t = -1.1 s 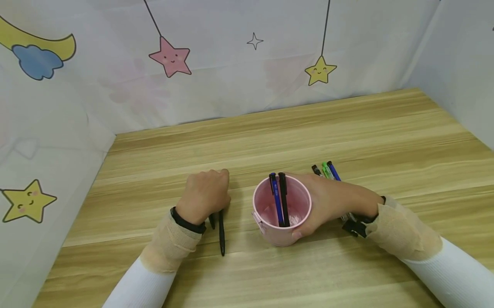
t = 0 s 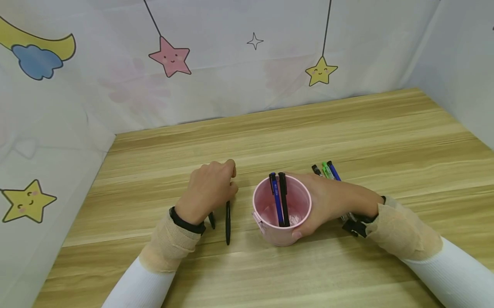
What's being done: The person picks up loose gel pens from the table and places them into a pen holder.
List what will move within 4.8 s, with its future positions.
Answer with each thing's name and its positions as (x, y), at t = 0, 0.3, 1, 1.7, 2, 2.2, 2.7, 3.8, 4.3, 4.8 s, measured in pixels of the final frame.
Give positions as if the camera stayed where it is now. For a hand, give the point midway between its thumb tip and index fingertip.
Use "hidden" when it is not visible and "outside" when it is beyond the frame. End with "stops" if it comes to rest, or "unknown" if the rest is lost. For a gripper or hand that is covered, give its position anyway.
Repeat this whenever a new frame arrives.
black gel pen: (228, 212) (230, 207) (231, 198) (235, 194) (237, 193) (236, 191) (237, 189) (249, 174) (252, 173) (257, 178)
left hand: (226, 180) (228, 176) (237, 168) (237, 162) (237, 161) (236, 159) (233, 151) (227, 137) (233, 142) (244, 150)

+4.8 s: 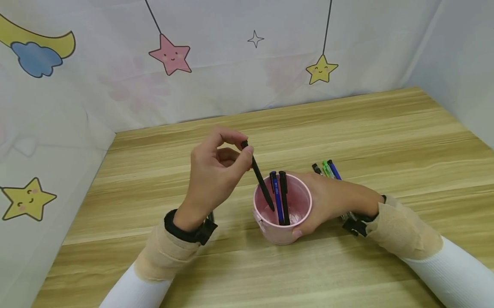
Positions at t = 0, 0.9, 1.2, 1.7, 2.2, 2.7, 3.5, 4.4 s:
black gel pen: (259, 175) (273, 195) (274, 197) (278, 197) stops
left hand: (245, 147) (265, 170) (267, 173) (271, 171) (269, 169) (264, 166) (253, 160) (240, 162)

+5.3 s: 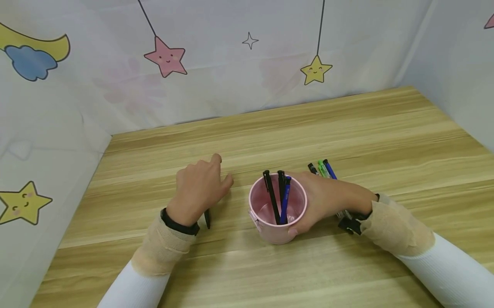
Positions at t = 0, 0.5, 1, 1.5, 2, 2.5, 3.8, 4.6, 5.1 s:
black gel pen: (207, 216) (207, 216) (207, 216) (209, 210) (208, 209) (211, 204) (226, 187) (231, 178) (229, 176)
left hand: (217, 174) (214, 176) (204, 178) (201, 182) (201, 182) (203, 180) (215, 161) (221, 152) (221, 149)

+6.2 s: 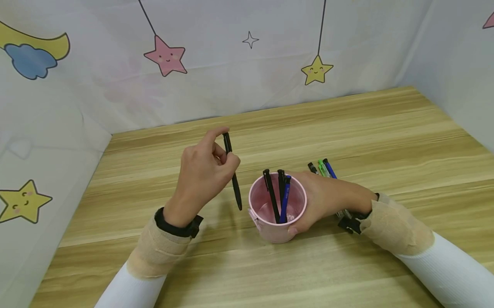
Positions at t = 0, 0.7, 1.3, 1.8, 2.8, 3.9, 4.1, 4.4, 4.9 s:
black gel pen: (233, 172) (234, 167) (239, 163) (244, 161) (259, 173) (271, 197) stops
left hand: (225, 144) (225, 137) (226, 134) (229, 137) (252, 149) (255, 156) (255, 156) (258, 160) (270, 173)

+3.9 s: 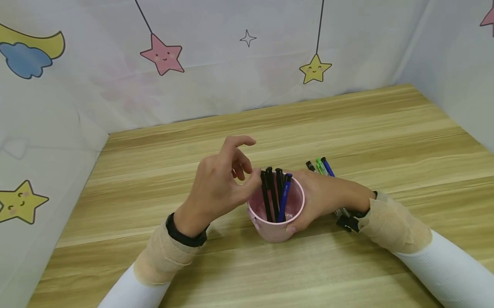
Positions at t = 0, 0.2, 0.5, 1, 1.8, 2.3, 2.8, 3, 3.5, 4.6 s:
left hand: (251, 158) (251, 158) (254, 161) (266, 174) (273, 187) (274, 204) (273, 207) stops
right hand: (271, 210) (271, 210) (270, 211) (270, 211) (272, 213) (273, 213) (275, 214) (278, 215) (280, 212) (295, 186)

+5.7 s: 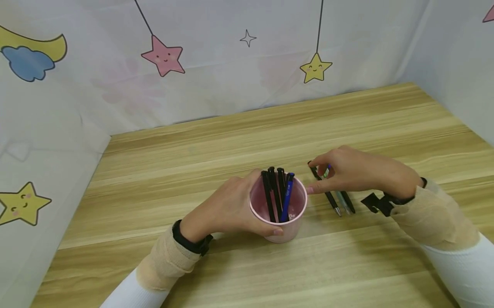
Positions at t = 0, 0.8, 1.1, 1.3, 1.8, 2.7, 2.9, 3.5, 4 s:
right hand: (301, 179) (306, 177) (308, 177) (308, 180) (309, 181) (309, 178) (308, 175) (307, 169) (305, 166)

